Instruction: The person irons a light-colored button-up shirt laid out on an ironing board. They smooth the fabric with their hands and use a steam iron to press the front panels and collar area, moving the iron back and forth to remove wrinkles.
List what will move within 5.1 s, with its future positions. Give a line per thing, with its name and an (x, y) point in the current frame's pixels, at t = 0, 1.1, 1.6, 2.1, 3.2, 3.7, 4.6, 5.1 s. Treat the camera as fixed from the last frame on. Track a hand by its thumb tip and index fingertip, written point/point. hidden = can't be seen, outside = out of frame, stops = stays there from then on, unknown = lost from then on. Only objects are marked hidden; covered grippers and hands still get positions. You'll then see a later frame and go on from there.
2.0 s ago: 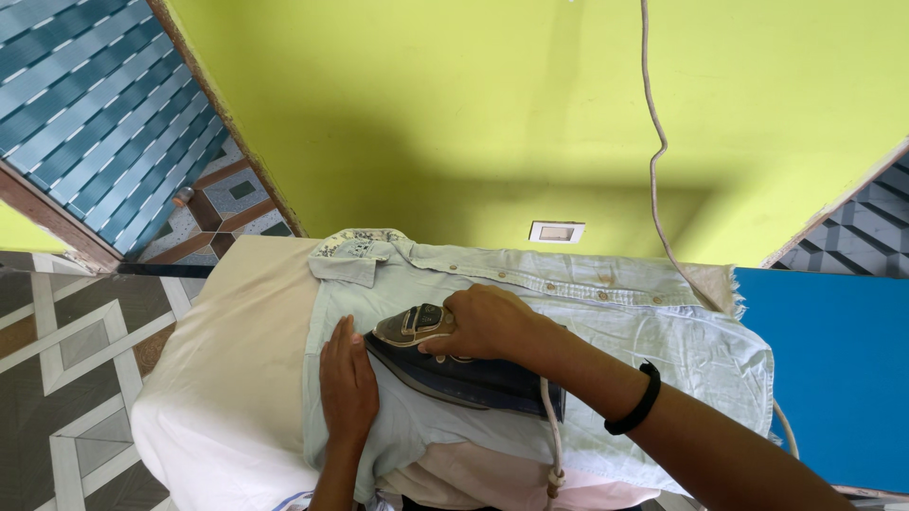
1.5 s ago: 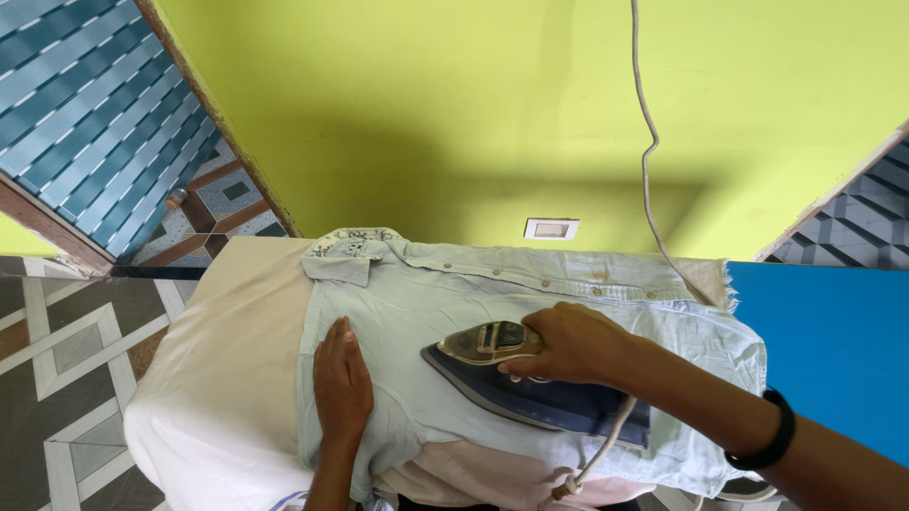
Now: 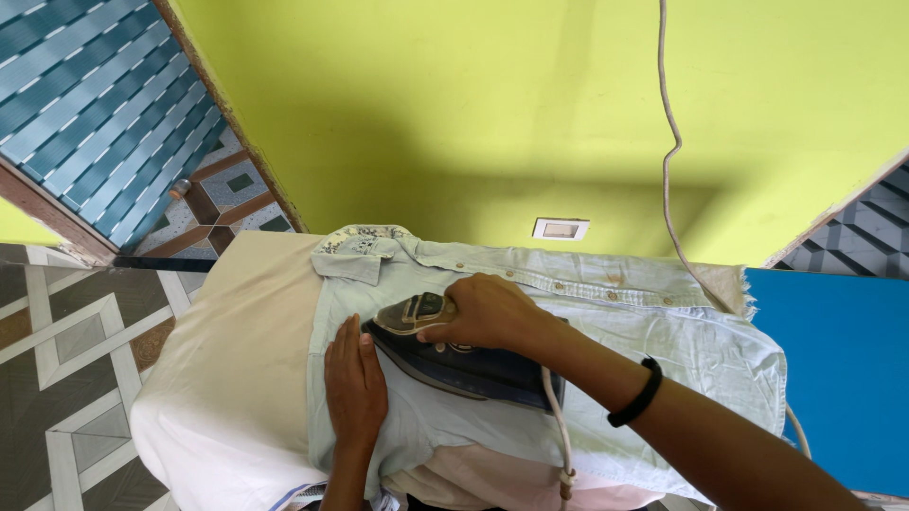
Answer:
dark blue steam iron: (466, 356) (560, 393) (553, 389) (456, 349) (560, 375) (632, 392) (473, 320) (488, 344)
left hand: (364, 338)/(354, 316) (357, 340)/(329, 317) (352, 340)/(327, 319) (360, 341)/(337, 319) stops
right hand: (422, 341)/(461, 322) (527, 377)/(561, 366) (517, 368)/(550, 364) (412, 326)/(456, 315) (527, 358)/(559, 352) (593, 367)/(625, 368) (433, 293)/(478, 300) (452, 324)/(489, 314)

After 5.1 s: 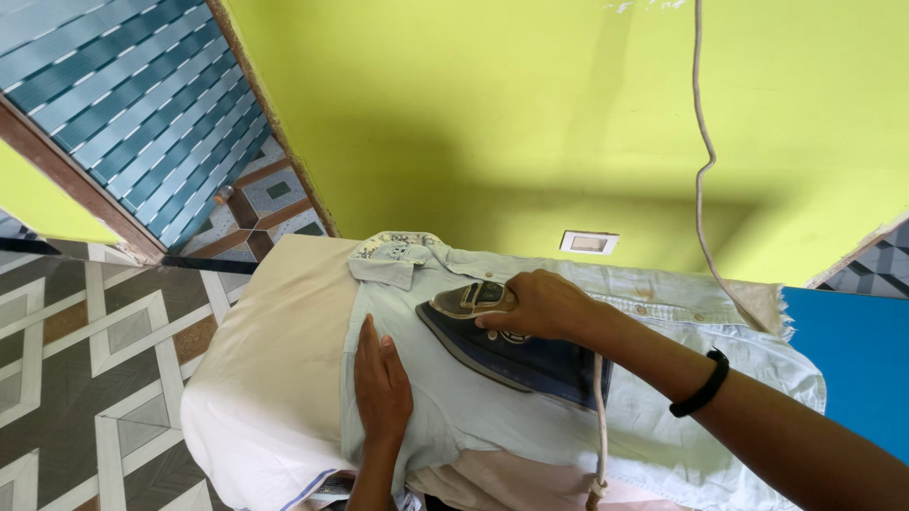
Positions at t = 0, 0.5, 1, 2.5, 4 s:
dark blue steam iron: (514, 346) (553, 370) (613, 396) (548, 395) (463, 357)
right hand: (480, 325)/(516, 317) (524, 351)/(557, 347) (585, 378)/(610, 366) (514, 376)/(549, 365) (421, 333)/(465, 319)

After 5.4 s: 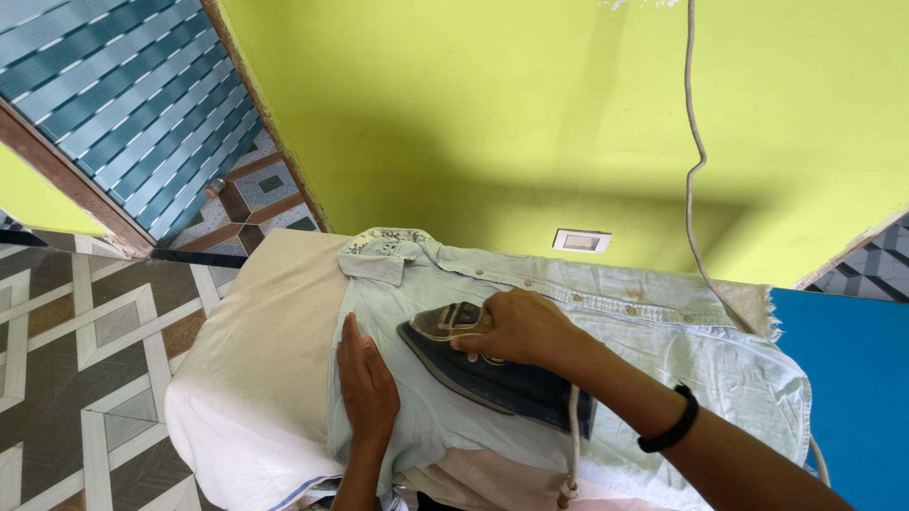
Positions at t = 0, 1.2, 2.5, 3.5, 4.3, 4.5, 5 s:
dark blue steam iron: (496, 369) (514, 388) (453, 356) (561, 402) (506, 374) (463, 355) (460, 351)
right hand: (455, 346)/(498, 339) (478, 368)/(514, 353) (407, 333)/(452, 319) (524, 379)/(558, 373) (467, 353)/(506, 347) (419, 333)/(463, 323) (416, 328)/(461, 319)

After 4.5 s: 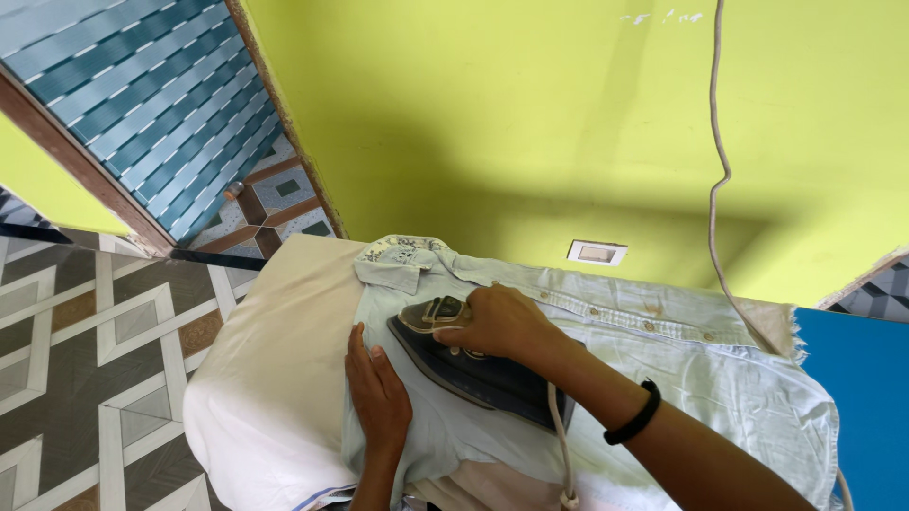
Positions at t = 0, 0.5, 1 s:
dark blue steam iron: (480, 363) (477, 359) (605, 417)
right hand: (437, 339)/(481, 331) (434, 335)/(478, 326) (569, 389)/(605, 385)

